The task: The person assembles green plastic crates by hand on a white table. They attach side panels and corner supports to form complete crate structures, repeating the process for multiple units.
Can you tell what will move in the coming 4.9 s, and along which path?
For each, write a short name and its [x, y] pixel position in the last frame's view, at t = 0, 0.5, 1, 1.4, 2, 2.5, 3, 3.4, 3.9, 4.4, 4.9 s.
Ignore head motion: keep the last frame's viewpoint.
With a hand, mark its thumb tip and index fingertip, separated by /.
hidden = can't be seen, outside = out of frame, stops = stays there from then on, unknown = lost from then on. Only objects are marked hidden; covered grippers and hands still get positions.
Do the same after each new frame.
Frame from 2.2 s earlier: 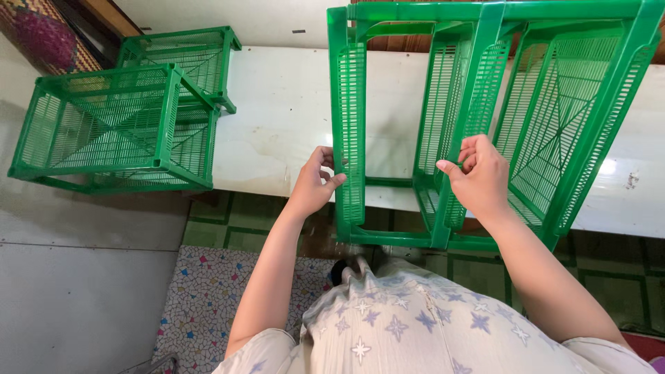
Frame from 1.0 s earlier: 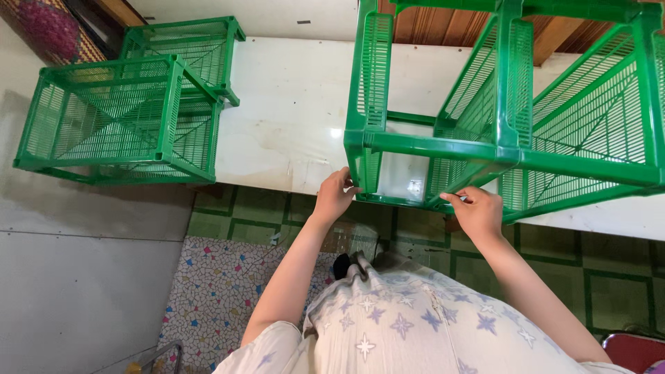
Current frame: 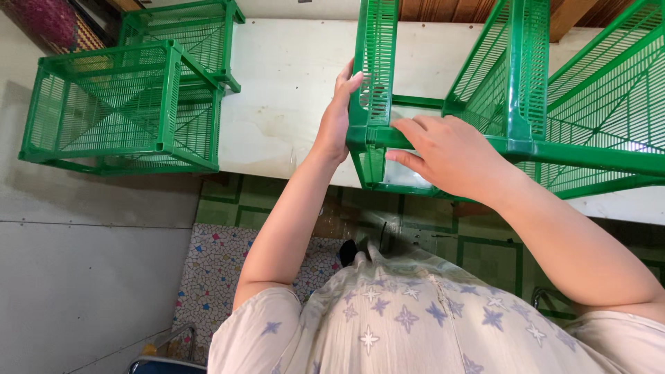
green three-tier plastic crate rack: [504, 93] [501, 97] [504, 99] [500, 93] [484, 91] [477, 85] [482, 91] [479, 97] [478, 94] [469, 100] [469, 107]
left hand: [355, 75]/[359, 54] [376, 84]/[363, 56] [384, 92]/[366, 59] [380, 87]/[362, 56] [353, 49]/[362, 43] [334, 66]/[340, 47] [336, 103]/[328, 76] [346, 128]/[339, 105] [358, 159]/[351, 139] [360, 180]/[352, 170] [354, 192]/[354, 169]
right hand: [390, 156]/[396, 126] [392, 165]/[404, 145] [395, 169]/[409, 153] [382, 163]/[390, 134] [484, 66]/[499, 56] [479, 78]/[491, 76] [469, 109]/[483, 105] [461, 139]/[473, 137] [456, 167]/[467, 168] [444, 187]/[450, 187] [436, 203]/[449, 202]

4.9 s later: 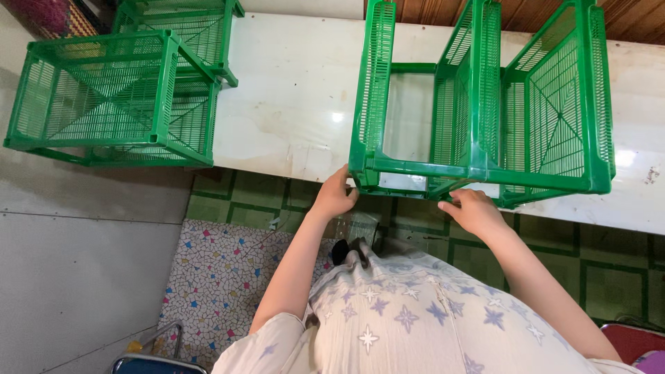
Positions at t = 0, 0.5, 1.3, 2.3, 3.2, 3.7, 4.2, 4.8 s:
green three-tier plastic crate rack: [476, 106] [479, 105] [476, 102] [477, 90] [465, 80] [472, 76] [473, 91] [480, 99]
left hand: [356, 188]/[357, 166] [357, 137]/[352, 117] [370, 136]/[356, 98] [379, 127]/[358, 100] [356, 104]/[345, 87] [352, 122]/[338, 105] [350, 145]/[334, 132] [352, 166]/[341, 157]
right hand: [438, 202]/[451, 200] [396, 171]/[400, 149] [382, 176]/[393, 162] [389, 161]/[401, 143] [459, 82]/[464, 75] [457, 108]/[466, 99] [447, 142]/[454, 139] [449, 170]/[455, 170]

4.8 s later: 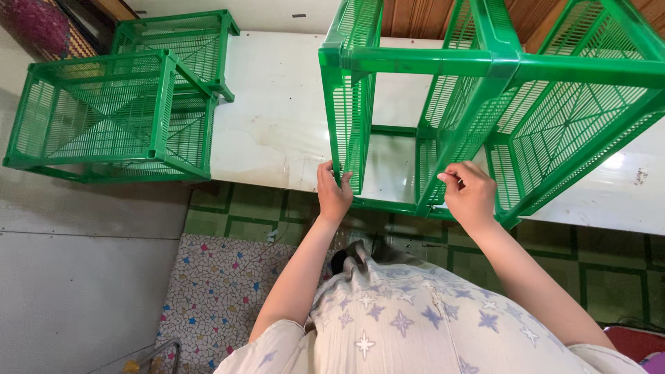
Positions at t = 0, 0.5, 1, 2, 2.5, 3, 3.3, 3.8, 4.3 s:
green three-tier plastic crate rack: [468, 104] [472, 97] [474, 95] [489, 99] [486, 100] [487, 100] [484, 100] [479, 98] [479, 96]
left hand: [348, 172]/[337, 163] [358, 177]/[348, 174] [352, 185]/[340, 155] [375, 106]/[359, 62] [369, 105]/[356, 64] [380, 101]/[363, 71] [382, 98]/[367, 74] [367, 105]/[351, 77] [352, 93]/[345, 74]
right hand: [442, 173]/[447, 173] [444, 176]/[449, 179] [434, 204]/[445, 191] [389, 151]/[418, 135] [387, 158]/[420, 141] [388, 156]/[421, 141] [385, 158]/[416, 142] [409, 169]/[420, 128] [418, 176]/[456, 153]

